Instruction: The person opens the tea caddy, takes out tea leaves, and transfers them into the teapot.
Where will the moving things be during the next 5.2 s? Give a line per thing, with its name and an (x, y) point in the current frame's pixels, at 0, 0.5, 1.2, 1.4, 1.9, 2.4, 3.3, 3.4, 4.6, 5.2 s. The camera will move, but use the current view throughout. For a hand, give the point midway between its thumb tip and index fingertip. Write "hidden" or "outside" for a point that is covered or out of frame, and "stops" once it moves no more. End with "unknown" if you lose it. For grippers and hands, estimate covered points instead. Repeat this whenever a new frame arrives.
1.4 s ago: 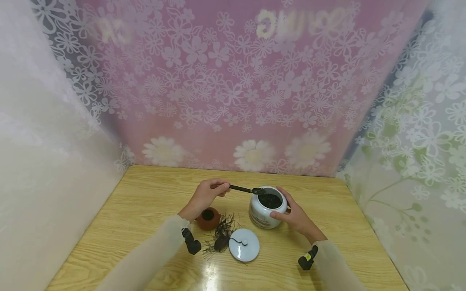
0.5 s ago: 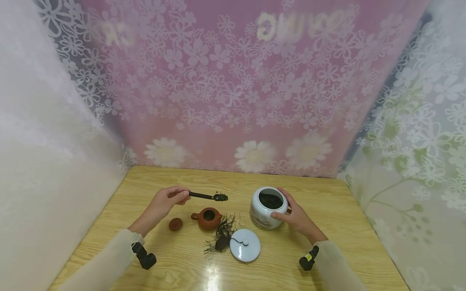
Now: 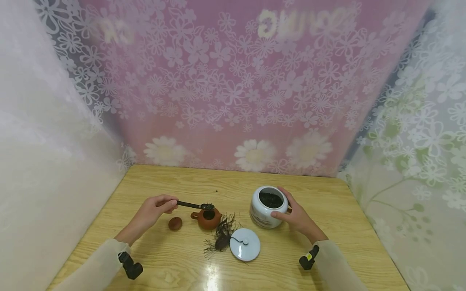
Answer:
dark wooden tea scoop: (193, 205) (192, 208) (195, 206) (196, 206) (198, 206) (192, 201) (175, 196) (173, 194) (162, 199) (164, 199)
left hand: (183, 200) (182, 201) (191, 198) (196, 200) (199, 206) (188, 196) (165, 196) (164, 194) (157, 204) (157, 202)

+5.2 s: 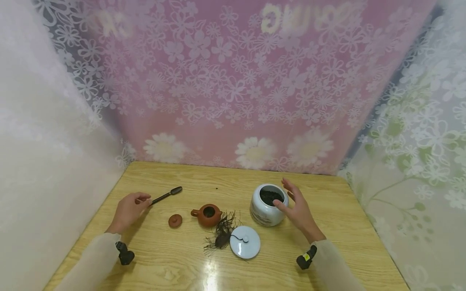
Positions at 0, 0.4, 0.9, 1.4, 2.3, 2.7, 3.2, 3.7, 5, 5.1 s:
small brown clay teapot lid: (175, 221) (175, 221) (175, 221) (176, 220) (176, 220) (178, 214) (198, 208) (209, 211) stops
left hand: (157, 199) (168, 198) (183, 210) (186, 219) (183, 220) (186, 214) (207, 207) (216, 209) (224, 208) (226, 208)
right hand: (283, 189) (263, 184) (230, 197) (222, 208) (217, 213) (217, 213) (217, 212) (216, 212) (226, 196) (230, 193)

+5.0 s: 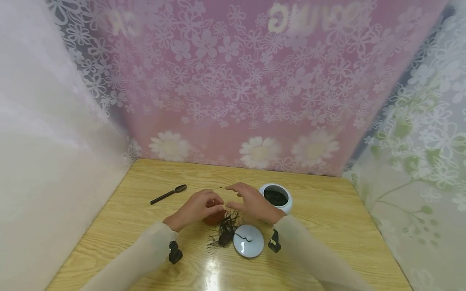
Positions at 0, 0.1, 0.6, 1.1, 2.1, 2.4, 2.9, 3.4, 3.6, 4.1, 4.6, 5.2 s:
white tea caddy lid with tassel: (248, 241) (248, 241) (248, 241) (248, 241) (248, 241) (249, 241) (248, 230) (251, 206) (256, 200) (266, 193) (274, 194) (278, 195)
left hand: (228, 206) (231, 207) (247, 216) (254, 230) (257, 241) (257, 241) (256, 228) (258, 204) (263, 198) (273, 191) (282, 190) (286, 189)
right hand: (230, 195) (235, 192) (262, 188) (281, 190) (284, 197) stops

